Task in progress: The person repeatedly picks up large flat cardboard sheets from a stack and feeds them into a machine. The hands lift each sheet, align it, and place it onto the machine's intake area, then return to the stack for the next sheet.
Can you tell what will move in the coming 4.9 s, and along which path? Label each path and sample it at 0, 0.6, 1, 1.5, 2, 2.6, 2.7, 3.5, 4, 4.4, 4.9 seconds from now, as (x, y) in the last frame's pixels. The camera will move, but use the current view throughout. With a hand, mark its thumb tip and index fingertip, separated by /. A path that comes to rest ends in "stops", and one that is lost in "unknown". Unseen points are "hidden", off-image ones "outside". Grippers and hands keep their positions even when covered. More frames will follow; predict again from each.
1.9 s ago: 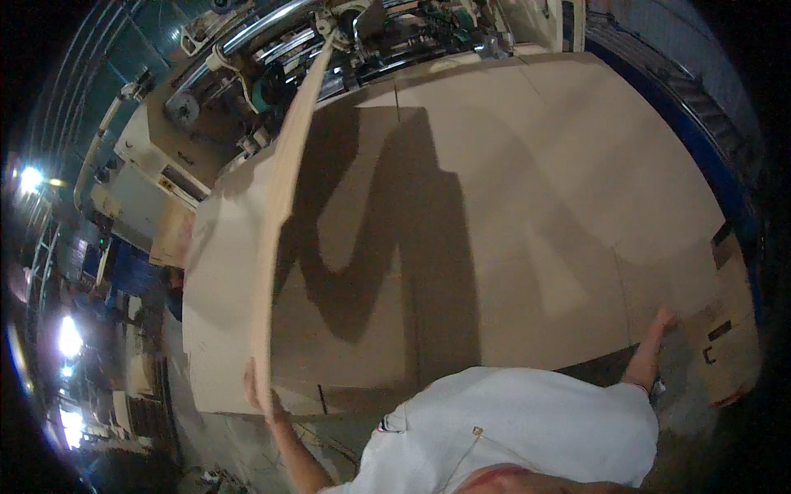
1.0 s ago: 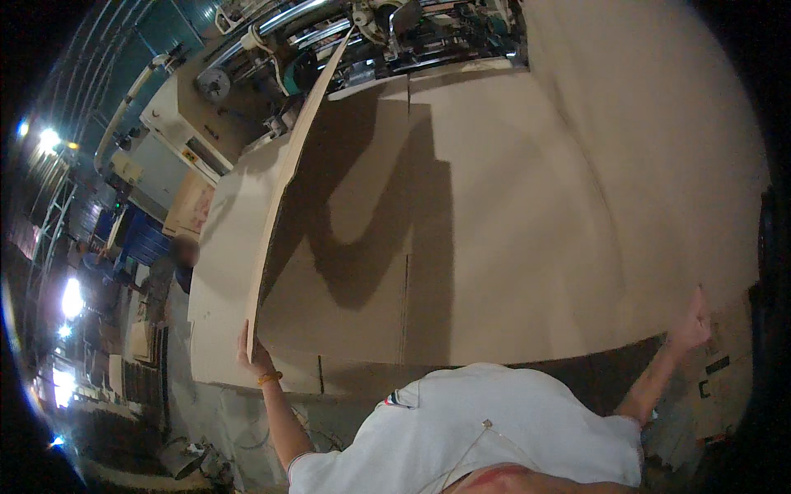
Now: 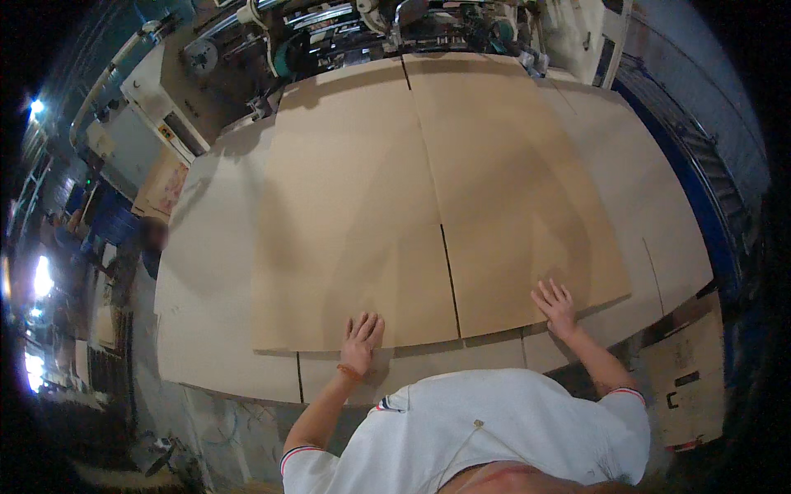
large slotted cardboard sheet: (435, 198) (432, 192) (435, 216) (429, 202) (426, 190) (435, 214) (434, 218) (426, 221) (436, 204) (413, 189) (419, 207)
left hand: (372, 341)/(382, 320) (363, 347)/(376, 325) (368, 391)/(379, 369) (299, 287)/(280, 275) (254, 203)/(248, 219) (244, 273)/(246, 285) (241, 279)/(243, 289) (187, 362)/(182, 359) (168, 283)/(177, 286) (166, 291)/(164, 291) (185, 317)/(185, 315)
right hand: (549, 314)/(534, 294) (549, 321)/(533, 301) (550, 364)/(534, 346) (558, 268)/(560, 254) (591, 148)/(590, 160) (603, 197)/(609, 204) (603, 198)/(608, 206) (676, 239)/(669, 238) (682, 211)/(657, 207) (666, 193)/(655, 206) (664, 220)/(656, 223)

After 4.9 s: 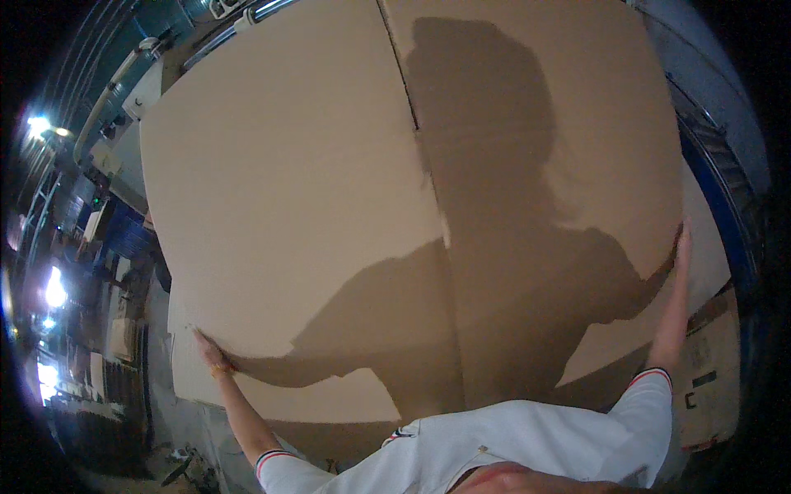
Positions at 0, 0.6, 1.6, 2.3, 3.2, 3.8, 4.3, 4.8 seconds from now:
large slotted cardboard sheet: (439, 222) (442, 239) (439, 270) (452, 261) (472, 236) (477, 212) (454, 200) (448, 191)
left hand: (202, 339)/(202, 336) (208, 310)/(220, 308) (419, 410)/(411, 374) (409, 408)/(408, 386) (433, 375)/(436, 365) (400, 360)/(407, 347) (381, 355)/(391, 339) (379, 349)/(388, 336)
right hand: (690, 219)/(681, 222) (699, 209)/(703, 211) (538, 294)/(544, 273) (546, 389)/(553, 362) (675, 268)/(679, 248) (626, 299)/(627, 278) (561, 320)/(553, 308) (564, 312)/(557, 304)

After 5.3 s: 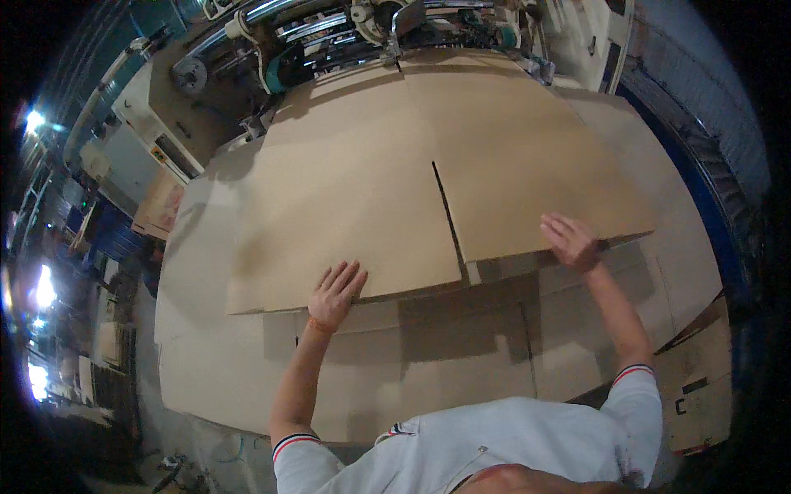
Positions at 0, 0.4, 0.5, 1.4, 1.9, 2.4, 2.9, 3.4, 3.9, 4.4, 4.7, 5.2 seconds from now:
large slotted cardboard sheet: (430, 154) (428, 166) (433, 162) (421, 117) (410, 104) (395, 78) (395, 78) (395, 78) (395, 78) hidden hidden hidden
large slotted cardboard sheet: (426, 346) (426, 346) (426, 346) (426, 346) (426, 346) (426, 346) (426, 346) (426, 346) (353, 299) (375, 267) (421, 256) (464, 276)
left hand: (360, 292)/(365, 273) (356, 317)/(352, 292) (350, 310)/(349, 293) (331, 211)/(336, 198) (326, 173)/(328, 156) (356, 326)/(353, 312) (259, 400)/(240, 405) (241, 390)/(236, 402) (220, 408)/(225, 405) (157, 393)/(159, 390) (247, 412)/(239, 393) (314, 402)/(314, 389)
right hand: (552, 241)/(545, 227) (522, 296)/(524, 270) (533, 289)/(534, 267) (525, 178)/(521, 167) (502, 145)/(497, 132) (509, 194)/(517, 173) (554, 327)/(568, 311) (592, 350)/(605, 346) (591, 338)/(590, 337) (595, 353)/(593, 349) (571, 358)/(573, 353) (527, 219)/(503, 228)

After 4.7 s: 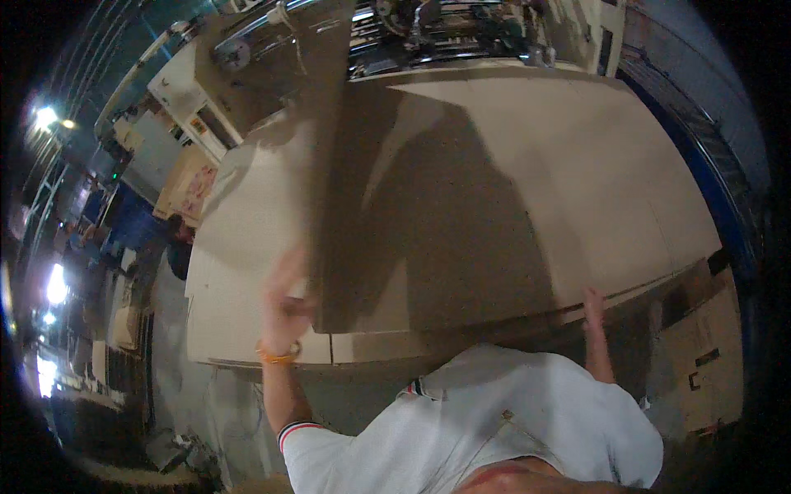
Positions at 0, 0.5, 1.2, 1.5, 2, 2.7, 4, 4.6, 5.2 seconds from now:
large slotted cardboard sheet: (445, 204) (487, 199) (469, 195) (477, 191) (485, 195) (482, 181) (457, 160) (474, 151) (464, 142)
left hand: (306, 294)/(306, 263) (358, 318)/(360, 302) (372, 319)/(370, 305) (354, 318)/(347, 303) (227, 297)/(221, 285) (252, 286)/(246, 278) (423, 300)/(429, 280) (452, 291)/(457, 271) (437, 269)/(445, 248)
right hand: (586, 286)/(587, 285) (531, 148)/(514, 163) (459, 117)/(443, 123) (553, 192)/(554, 193) (677, 305)/(671, 309) (666, 271)/(665, 269) (568, 275)/(552, 255) (591, 240)/(582, 232) (576, 233)/(567, 225)

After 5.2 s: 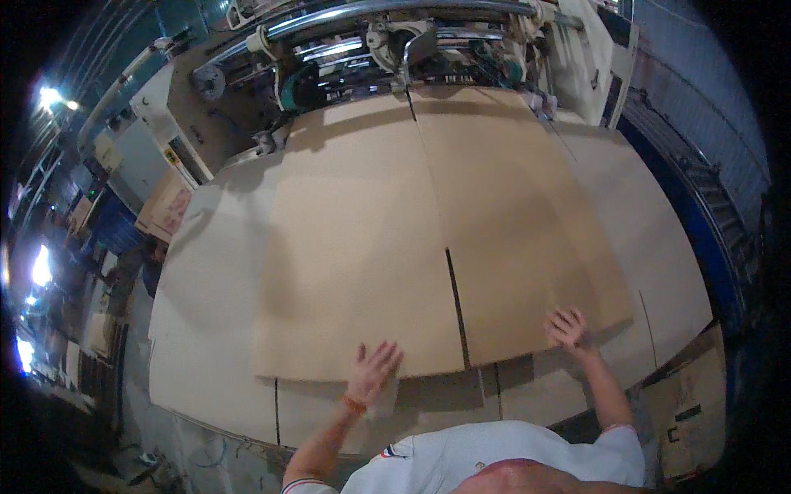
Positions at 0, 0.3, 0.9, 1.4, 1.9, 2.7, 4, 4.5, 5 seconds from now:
large slotted cardboard sheet: (440, 222) (430, 179) (423, 186) (427, 174) (424, 144) (416, 127) (373, 102) stops
large slotted cardboard sheet: (208, 296) (208, 296) (208, 296) (208, 296) (208, 296) (208, 296) (208, 296) (280, 367) (320, 369)
left hand: (389, 370)/(400, 351) (360, 289)/(371, 271) (358, 322)/(360, 299) (353, 308)/(356, 292) (342, 229)/(347, 215) (343, 192)/(348, 175) (234, 400)/(224, 413) (191, 412)/(195, 405) (151, 389)/(142, 382)
right hand: (556, 334)/(547, 325) (546, 264)/(539, 254) (522, 314)/(527, 285) (548, 272)/(547, 263) (530, 209)/(525, 199) (504, 179)/(508, 162) (581, 374)/(590, 367) (565, 371)/(571, 366) (545, 390)/(567, 384)

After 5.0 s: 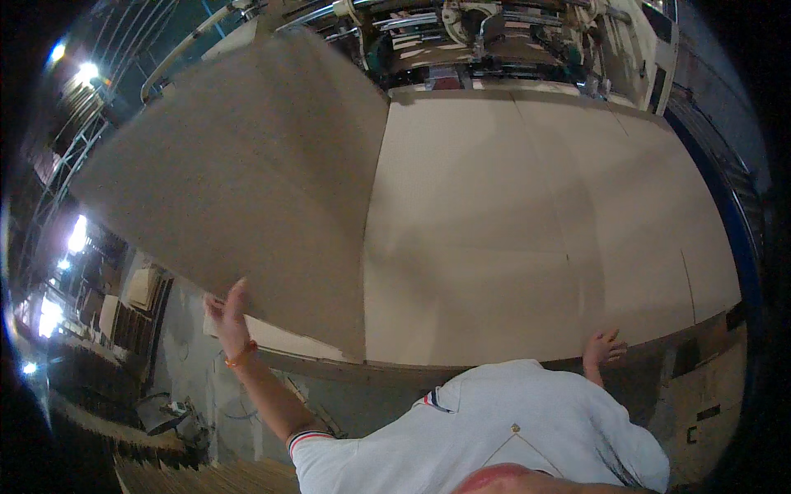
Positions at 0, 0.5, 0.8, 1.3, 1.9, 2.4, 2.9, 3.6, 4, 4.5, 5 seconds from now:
large slotted cardboard sheet: (463, 228) (529, 206) (531, 216) (520, 200) (522, 207) (533, 211) (519, 209) (542, 193) (527, 178) (511, 194) (511, 183)
left hand: (239, 286)/(228, 279) (411, 324)/(424, 299) (407, 336)/(415, 313) (423, 326)/(421, 307) (326, 313)/(315, 305) (282, 285)/(266, 272) (286, 287)/(281, 276) (351, 267)/(348, 250) (416, 291)/(419, 272) (440, 320)/(448, 304) (436, 295)/(441, 285)
right hand: (600, 332)/(619, 329) (603, 309)/(596, 298) (596, 196)/(573, 200) (506, 102)/(498, 113) (658, 301)/(666, 307) (688, 351)/(683, 355) (684, 346)/(686, 342) (666, 288)/(669, 288) (643, 280)/(653, 261) (607, 320)/(595, 298) (610, 300)/(602, 288)

